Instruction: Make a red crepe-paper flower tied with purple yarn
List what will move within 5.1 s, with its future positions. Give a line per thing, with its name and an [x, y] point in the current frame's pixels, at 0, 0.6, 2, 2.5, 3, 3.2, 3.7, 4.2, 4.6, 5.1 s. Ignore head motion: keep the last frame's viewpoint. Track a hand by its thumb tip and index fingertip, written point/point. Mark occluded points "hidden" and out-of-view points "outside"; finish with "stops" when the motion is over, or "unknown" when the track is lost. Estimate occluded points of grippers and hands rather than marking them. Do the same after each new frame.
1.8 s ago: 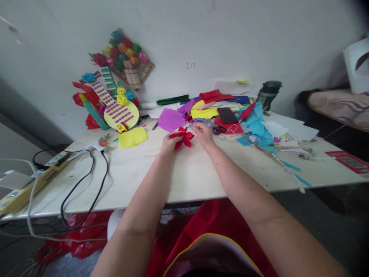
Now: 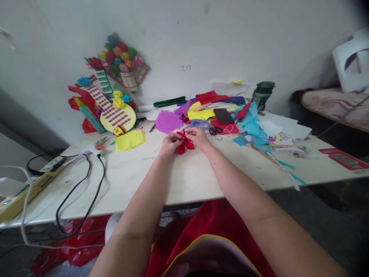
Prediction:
red crepe-paper flower: [184, 142] [184, 142] [182, 147] stops
right hand: [185, 135]/[184, 133] [187, 135]/[185, 133] [186, 139]/[183, 138] [186, 139]/[183, 138] [186, 139]/[183, 138] [185, 140]/[183, 138] stops

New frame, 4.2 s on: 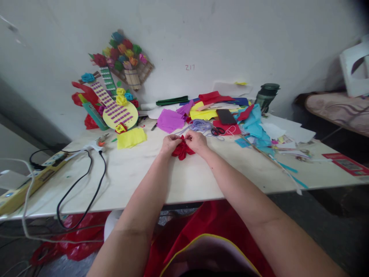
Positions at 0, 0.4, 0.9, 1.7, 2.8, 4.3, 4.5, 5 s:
red crepe-paper flower: [183, 148] [183, 147] [183, 146] [185, 142] stops
left hand: [182, 141]/[181, 140] [182, 139]/[181, 139] [182, 138]/[180, 139] [189, 145]/[185, 133] [185, 143]/[187, 137] [184, 141]/[187, 136] [183, 140]/[186, 136] [186, 142]/[186, 141]
right hand: [187, 140]/[185, 139] [186, 139]/[185, 140] [187, 139]/[185, 140] [188, 137]/[188, 138] [189, 138]/[189, 138] [188, 136]/[190, 138] [187, 136]/[189, 138] [192, 132]/[189, 131]

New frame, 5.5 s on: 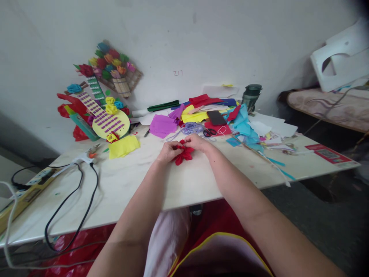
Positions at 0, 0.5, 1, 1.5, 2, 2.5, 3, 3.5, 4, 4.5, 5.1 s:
left hand: [183, 150]/[183, 149] [184, 150]/[184, 149] [184, 149]/[183, 148] [183, 148]/[182, 146] [184, 149]/[181, 145] [181, 148]/[179, 143] [181, 147]/[179, 143] [181, 148]/[179, 143] [181, 149]/[180, 146] stops
right hand: [184, 146]/[188, 146] [183, 145]/[188, 145] [182, 145]/[187, 144] [180, 144]/[187, 144] [180, 143]/[183, 142] [185, 137]/[182, 137] [182, 140]/[182, 141] [183, 142]/[180, 141] [186, 143]/[179, 143] [185, 144]/[180, 144] [183, 144]/[182, 145]

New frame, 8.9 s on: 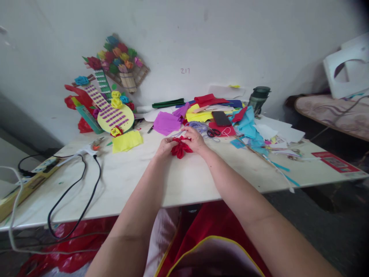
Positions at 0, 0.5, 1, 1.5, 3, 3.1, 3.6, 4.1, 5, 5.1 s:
left hand: [179, 144]/[179, 144] [183, 144]/[183, 141] [185, 144]/[184, 137] [180, 137]/[179, 138] [178, 141]/[176, 142] stops

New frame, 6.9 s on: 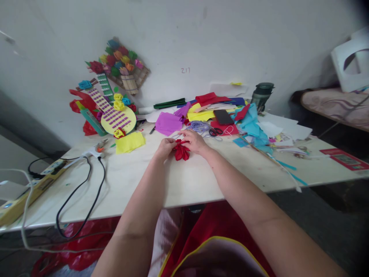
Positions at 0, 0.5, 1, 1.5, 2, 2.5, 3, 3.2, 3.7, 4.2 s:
left hand: [180, 145]/[176, 146] [180, 143]/[175, 145] [179, 143]/[175, 145] [178, 142]/[175, 143] [184, 145]/[182, 139] [183, 147]/[180, 143] [184, 148]/[182, 145] [184, 148]/[182, 144] [183, 147]/[182, 143] [182, 146]/[180, 142]

